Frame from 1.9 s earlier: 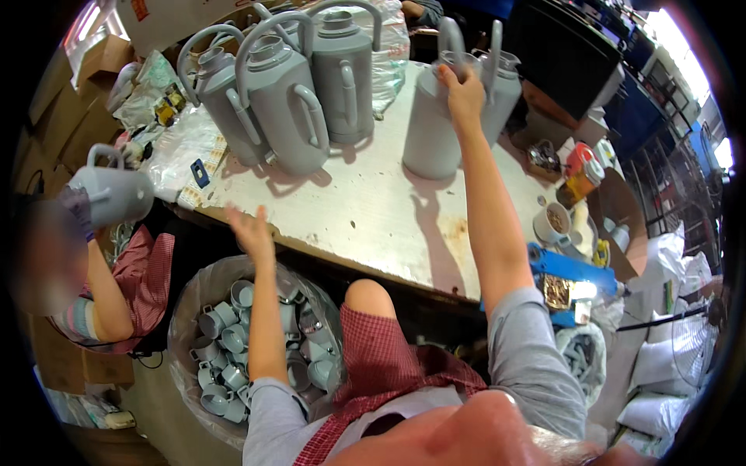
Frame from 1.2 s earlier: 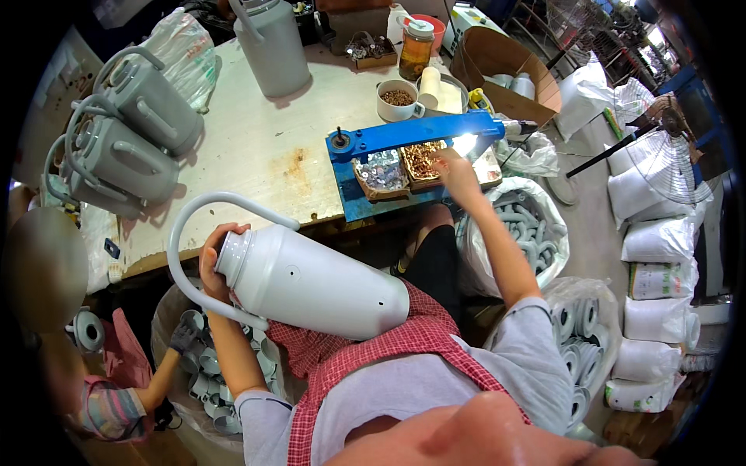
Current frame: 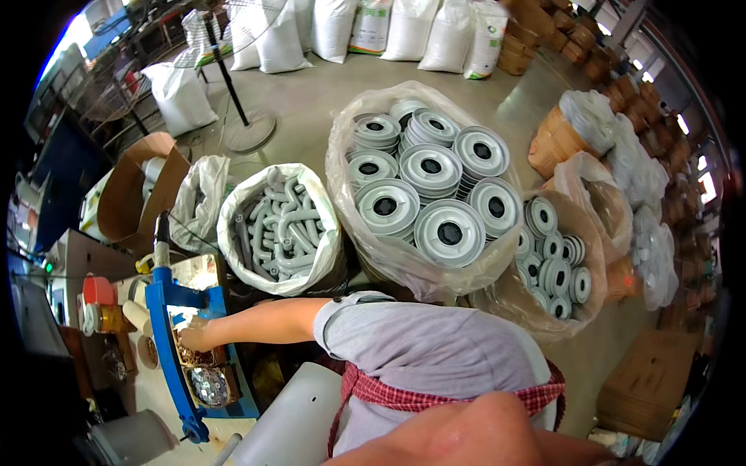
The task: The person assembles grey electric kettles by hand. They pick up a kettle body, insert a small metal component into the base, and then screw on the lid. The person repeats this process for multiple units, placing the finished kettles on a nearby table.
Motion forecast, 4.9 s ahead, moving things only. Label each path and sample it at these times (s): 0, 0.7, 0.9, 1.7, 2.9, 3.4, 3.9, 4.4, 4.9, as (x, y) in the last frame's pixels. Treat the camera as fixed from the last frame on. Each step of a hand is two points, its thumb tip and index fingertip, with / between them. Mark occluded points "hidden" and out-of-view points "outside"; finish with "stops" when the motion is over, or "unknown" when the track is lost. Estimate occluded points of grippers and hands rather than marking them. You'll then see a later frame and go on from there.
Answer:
grey kettle body with arched handle: (291, 422) outside outside outside outside outside outside (245, 465) (184, 392)
small brass screw: hidden (173, 412) (185, 439) (179, 435) stops
left hand: (203, 416)/(205, 395) outside outside outside outside outside outside outside (225, 464)/(233, 449)
right hand: (198, 343)/(196, 340) (181, 403)/(174, 401) (182, 426)/(175, 422) (214, 382)/(208, 382) (212, 375)/(209, 383) (173, 415)/(171, 426) (175, 416)/(173, 428) (191, 402)/(176, 406) (170, 291)/(165, 285)

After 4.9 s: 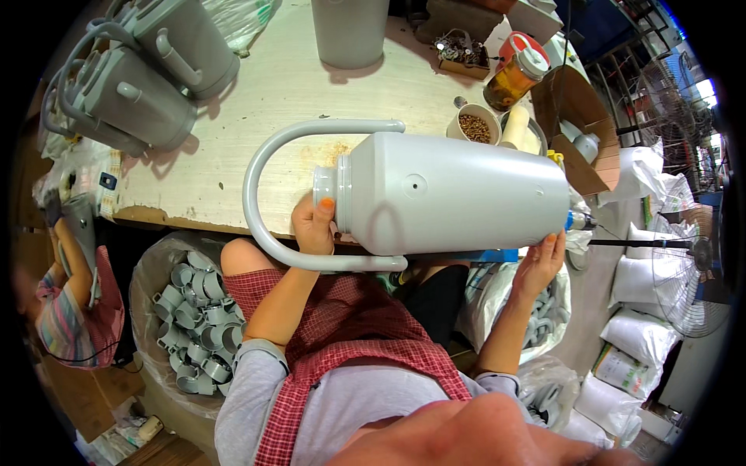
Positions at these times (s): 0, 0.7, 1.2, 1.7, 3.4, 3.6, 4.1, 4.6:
grey kettle body with arched handle: (445, 193) (455, 197) (448, 199) (425, 183) (422, 231) (422, 231) (416, 214) (407, 204)
grey curved side handle: hidden hidden hidden (515, 318) (383, 319) (371, 311) (497, 222) (448, 175)
left hand: (321, 199)/(337, 210) (309, 195)/(315, 204) (298, 187)/(317, 194) (288, 169)/(310, 173) (363, 304)/(381, 306) (334, 282)/(363, 295) (310, 236)/(307, 217) (352, 210)/(339, 158)
right hand: (552, 235)/(552, 218) (544, 231)/(549, 218) (531, 236)/(536, 220) (515, 324)/(527, 316) (389, 320)/(396, 304) (375, 319)/(381, 297) (494, 240)/(503, 202) (440, 188)/(446, 158)

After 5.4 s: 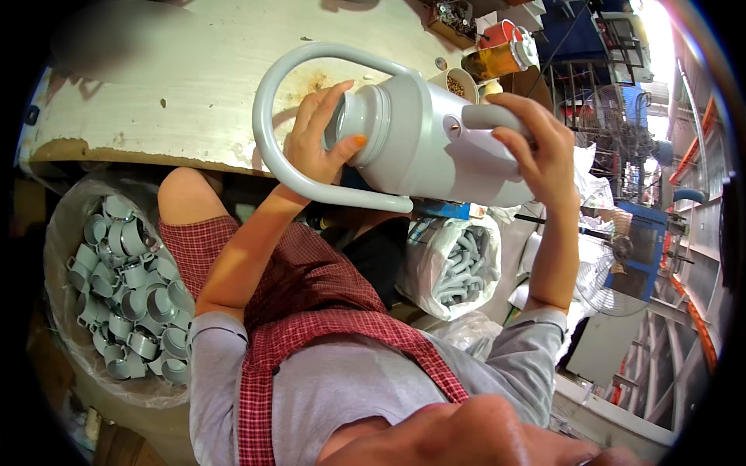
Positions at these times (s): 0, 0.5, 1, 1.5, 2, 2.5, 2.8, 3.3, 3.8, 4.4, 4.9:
grey kettle body with arched handle: (429, 140) (424, 140) (454, 155) (452, 149) (366, 139) (205, 118) (205, 124) (232, 134) (239, 151) (260, 158) (284, 150)
grey curved side handle: (495, 119) (478, 125) (465, 125) (464, 109) (340, 54) (87, 61) (105, 65) (130, 66) (141, 76) (196, 78) (227, 71)
small brass screw: hidden hidden hidden hidden hidden hidden (460, 136) (433, 121) (437, 120) (437, 120) hidden
left hand: (368, 139)/(348, 82) (362, 136)/(344, 81) (327, 123)/(316, 98) (325, 101)/(342, 110) (162, 139)/(196, 113) (79, 247)/(88, 209) (81, 252)/(94, 215) (92, 248)/(106, 212) (93, 254)/(109, 218) (102, 238)/(125, 210) (108, 218)/(136, 195)
right hand: (486, 133)/(491, 101) (473, 139)/(480, 111) (461, 139)/(470, 114) (445, 128)/(472, 102) (478, 200)/(484, 194) (452, 179)/(454, 170) (453, 152)/(454, 142) (434, 126)/(434, 114) (406, 164)/(405, 157) (461, 149)/(470, 147) (450, 134)/(453, 128)

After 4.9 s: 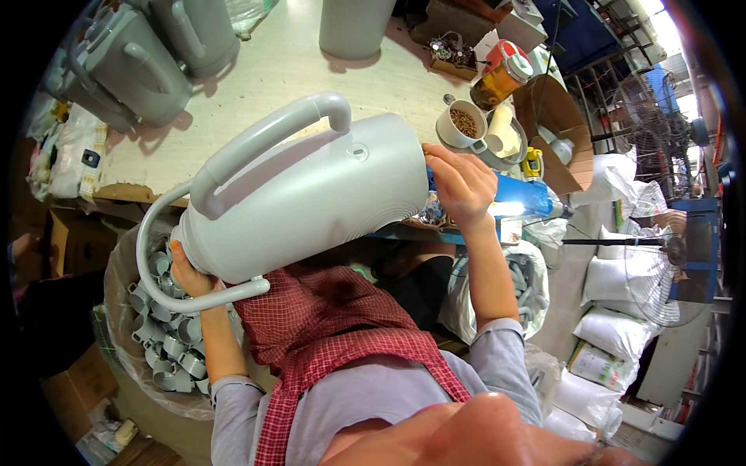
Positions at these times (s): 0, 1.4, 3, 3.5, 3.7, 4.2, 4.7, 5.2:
grey kettle body with arched handle: (305, 196) (332, 183) (293, 128) (294, 144) (281, 170) (229, 238) (205, 255) (150, 150)
grey curved side handle: (259, 137) (332, 113) (280, 60) (285, 81) (247, 110) (143, 191) (276, 274) (73, 128)
round grey kettle base: hidden hidden hidden (506, 375) (568, 296) (338, 202) (281, 171) (238, 53)
left hand: (170, 244)/(194, 231) (203, 192)/(226, 194) (263, 158)/(272, 159) (165, 194)/(190, 184) (144, 224)/(170, 208) (142, 297)/(152, 278) (100, 340)/(102, 318) (64, 273)/(75, 252)
right hand: (438, 163)/(433, 157) (441, 140)/(451, 93) (555, 330)/(565, 326) (555, 400)/(557, 401) (563, 326)/(581, 310) (333, 303)/(345, 241) (269, 143)/(266, 155) outside

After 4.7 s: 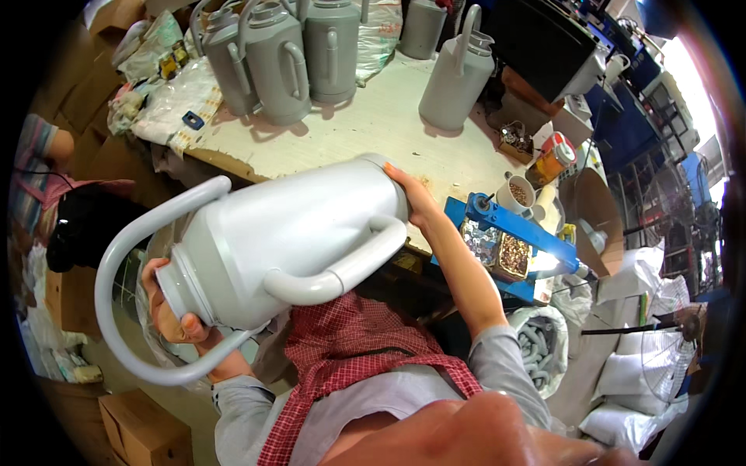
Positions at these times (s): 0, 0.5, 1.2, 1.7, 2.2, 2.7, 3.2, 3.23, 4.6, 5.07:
grey kettle body with arched handle: (286, 239) (263, 137) (255, 158) (232, 108) stops
grey kettle body with arched handle: (456, 82) (456, 82) (456, 82) (442, 84) (366, 276) (378, 289) (378, 287) (378, 287) (374, 287) (349, 284)
grey curved side handle: (347, 273) (211, 82) (277, 138) (282, 94) (276, 85) stops
round grey kettle base: (390, 184) (371, 94) (348, 140) (250, 156) hidden hidden hidden hidden hidden hidden
left hand: (148, 257)/(160, 243) (148, 181)/(166, 175) (152, 155)/(162, 158) (218, 51)/(211, 52) (318, 158)/(353, 161) (365, 181)/(389, 203) (351, 182)/(373, 203) (352, 182)/(374, 202) (356, 219)/(335, 221) (284, 204)/(283, 221)
right hand: (389, 161)/(377, 173) (415, 63)/(394, 56) (341, 103)/(354, 106) (450, 34)/(456, 38) (393, 152)/(403, 133) (503, 262)/(505, 259) (498, 209)/(498, 203) (496, 200)/(495, 194) (474, 240)/(478, 236) (488, 246)/(487, 242)

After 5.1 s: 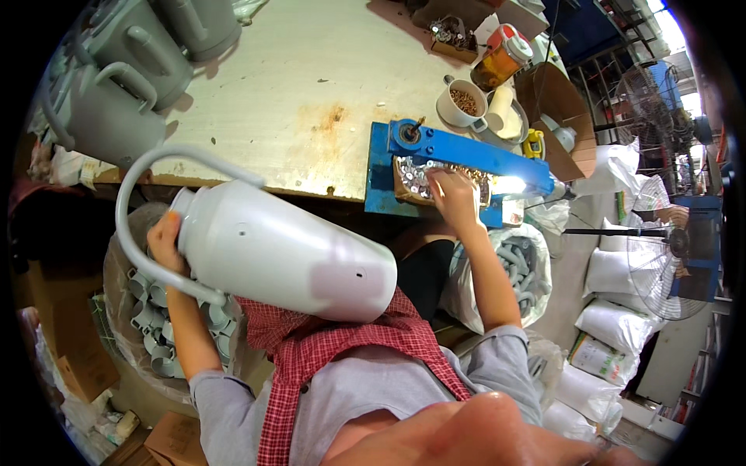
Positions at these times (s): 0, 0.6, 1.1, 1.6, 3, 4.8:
grey kettle body with arched handle: (286, 254) (263, 164) (305, 147) (437, 150) (412, 145) (428, 147)
grey curved side handle: hidden hidden hidden hidden (555, 256) (452, 116)
left hand: (174, 212)/(185, 226) (141, 216)/(158, 199) (163, 165)/(187, 148) (331, 142)/(346, 142) (290, 131)/(305, 138) (374, 152)/(368, 142)
right hand: (435, 176)/(432, 172) (436, 134)/(429, 121) (456, 168)/(459, 139) (539, 180)/(550, 167) (551, 257)/(566, 250) (451, 130)/(445, 104)

